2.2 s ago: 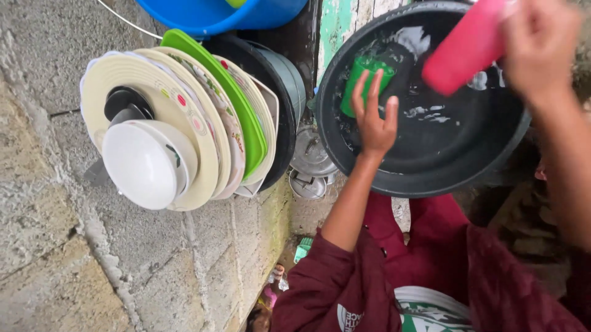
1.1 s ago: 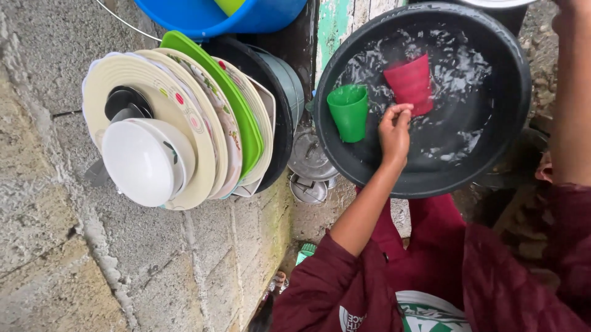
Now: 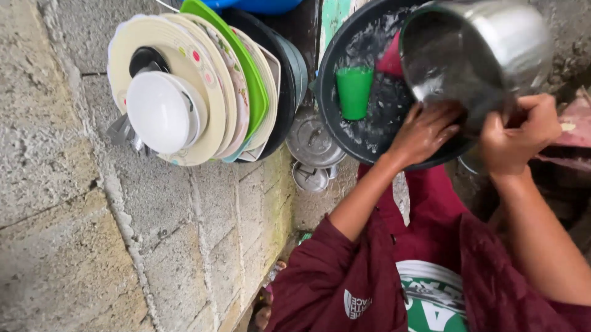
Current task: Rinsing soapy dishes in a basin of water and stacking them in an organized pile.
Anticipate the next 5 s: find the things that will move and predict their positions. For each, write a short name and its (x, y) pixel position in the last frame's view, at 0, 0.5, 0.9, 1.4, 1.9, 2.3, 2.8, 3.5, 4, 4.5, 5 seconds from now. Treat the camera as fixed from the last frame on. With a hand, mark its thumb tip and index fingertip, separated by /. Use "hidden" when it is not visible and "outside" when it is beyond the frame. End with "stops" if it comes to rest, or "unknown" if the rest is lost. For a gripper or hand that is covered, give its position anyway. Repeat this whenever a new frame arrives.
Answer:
stainless steel bowl: (473, 63) (435, 95) (435, 92) (432, 76) (431, 87) (427, 81) (420, 83) (398, 78) (401, 97) (394, 86) (422, 116)
left hand: (457, 132)/(464, 114) (396, 123)/(388, 105) (380, 119)/(366, 108) (382, 95)/(373, 86) (378, 91)/(370, 84) (374, 89)/(366, 83) (352, 80)/(358, 63) (367, 97)/(372, 102) (348, 112)/(341, 110) (379, 104)/(381, 114) (348, 136)/(333, 99)
right hand: (503, 116)/(513, 118) (486, 119)/(493, 118) (435, 109)/(419, 91) (401, 121)/(405, 105) (370, 104)/(372, 99) (406, 114)/(411, 102) (462, 87)/(468, 98) (465, 55)/(447, 44) (453, 57)/(448, 62) (409, 72)/(396, 50) (466, 80)/(459, 64)

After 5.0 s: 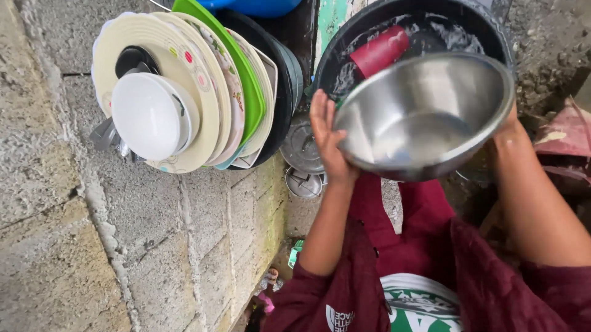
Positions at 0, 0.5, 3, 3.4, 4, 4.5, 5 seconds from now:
red plastic cup: (380, 52) (380, 52) (380, 52) (380, 52) (415, 23) (397, 25) (401, 20)
stainless steel bowl: (422, 115) (379, 117) hidden outside stops
left hand: (347, 134)/(331, 96) (346, 141)/(356, 104) (391, 157)/(411, 129) (402, 125)/(414, 110) (396, 43)/(385, 50) (400, 39)/(395, 42) (369, 50)/(394, 47)
right hand: (465, 79)/(458, 62) (461, 64)/(437, 64) unknown

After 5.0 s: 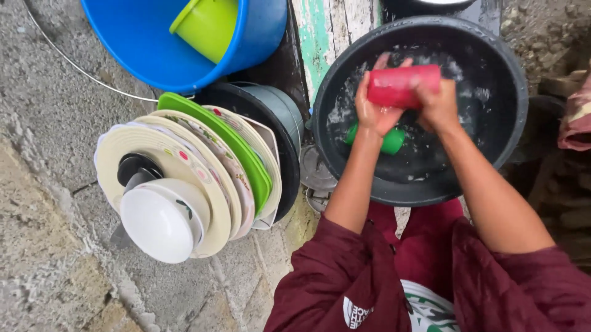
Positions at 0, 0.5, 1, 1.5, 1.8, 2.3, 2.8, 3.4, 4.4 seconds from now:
red plastic cup: (404, 87) (393, 92) (400, 105) (376, 88) (393, 76) (378, 89) hidden hidden hidden
green plastic cup: (380, 139) (380, 139) (380, 139) (380, 139) (380, 139) (380, 139) (380, 139) (373, 93) (387, 101)
left hand: (366, 69)/(391, 58) (385, 66)/(379, 71) (372, 66)/(384, 86) (390, 87)/(366, 56) (385, 79)/(372, 58) (358, 82)/(379, 84) (420, 143)/(410, 95) (354, 82)/(347, 87) (353, 94)/(372, 94)
right hand: (418, 74)/(428, 91) (440, 49)/(432, 54) (382, 76)/(376, 63) (449, 52)/(436, 51) (374, 86)/(361, 79) (394, 137)/(376, 70) outside (436, 53)/(431, 64) (387, 118)/(379, 97)

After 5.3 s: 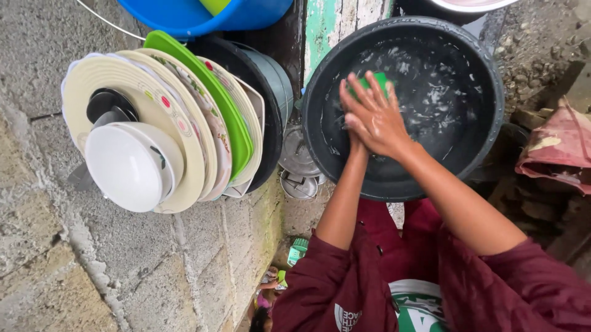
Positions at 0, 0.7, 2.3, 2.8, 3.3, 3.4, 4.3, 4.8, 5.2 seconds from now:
green plastic cup: (371, 89) (372, 107) hidden outside stops
bunch of metal spoons: (107, 117) (107, 117) (107, 117) (107, 117) (107, 117) (107, 117) (107, 117) (110, 147) (141, 132)
small white bowl with leaf print: (124, 168) (124, 168) (124, 168) (124, 168) (124, 168) (124, 168) (124, 168) (95, 191) (302, 191)
white bowl with leaf print: (170, 160) (170, 160) (170, 160) (170, 160) (170, 160) (170, 160) (170, 160) (175, 166) (322, 117)
left hand: (371, 92)/(346, 76) (389, 125)/(361, 73) (358, 120)/(362, 107) (359, 123)/(361, 111) (374, 122)/(376, 111) (385, 125)/(383, 110) (148, 181)/(96, 167) (124, 124)/(103, 112) (143, 186)/(124, 152)
right hand: (348, 116)/(341, 87) (419, 54)/(419, 49) unknown

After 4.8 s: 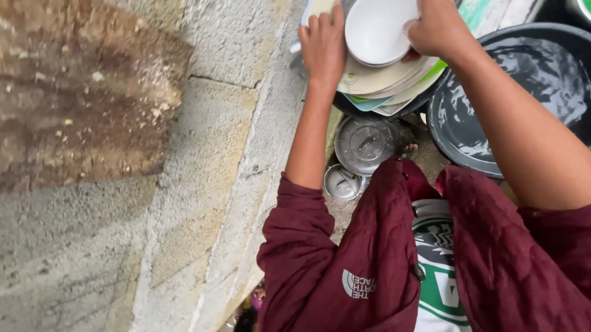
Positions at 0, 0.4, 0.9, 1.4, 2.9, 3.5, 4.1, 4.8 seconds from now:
bunch of metal spoons: (297, 48) (382, 20) (471, 102) (482, 90) (493, 89) (493, 81) (480, 76) (488, 78)
small white bowl with leaf print: (380, 28) (538, 70) (525, 119) (538, 120) stops
white bowl with leaf print: (377, 63) (486, 73) (499, 147) hidden hidden hidden hidden hidden
left hand: (332, 28)/(336, 7) (374, 56)/(378, 24) (486, 108)/(475, 109) (493, 93)/(471, 76) (485, 70)/(480, 72) (514, 81)/(495, 71) (502, 69)/(497, 72) (504, 66)/(499, 64)
right hand: (418, 27)/(406, 3) (553, 74)/(561, 70) (530, 136)/(530, 116) (506, 78)/(522, 70) (524, 68)/(530, 49) (538, 49)/(509, 48) (532, 42)/(519, 66) (557, 34)/(529, 41)

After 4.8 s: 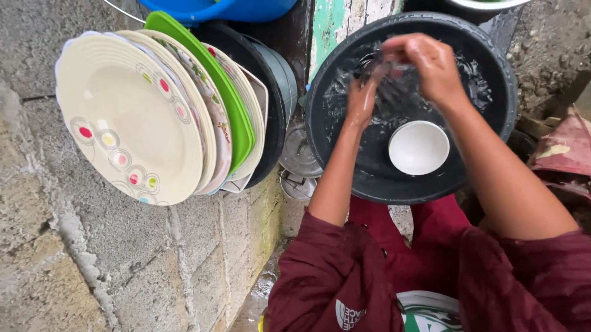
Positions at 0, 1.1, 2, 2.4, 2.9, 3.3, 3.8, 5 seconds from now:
bunch of metal spoons: (379, 76) (375, 63) (528, 9) outside outside outside hidden hidden
small white bowl with leaf print: (418, 148) (418, 148) (418, 148) (422, 143) (409, 132) (389, 102) (406, 100) (387, 81)
left hand: (382, 67)/(382, 59) (390, 72)/(386, 80) (427, 121)/(422, 91) (425, 132)/(425, 109) (390, 126)/(403, 104) (374, 110)/(368, 83) (383, 117)/(383, 106) (352, 71)/(370, 70)
right hand: (407, 40)/(386, 47) (387, 69)/(399, 89) outside unknown

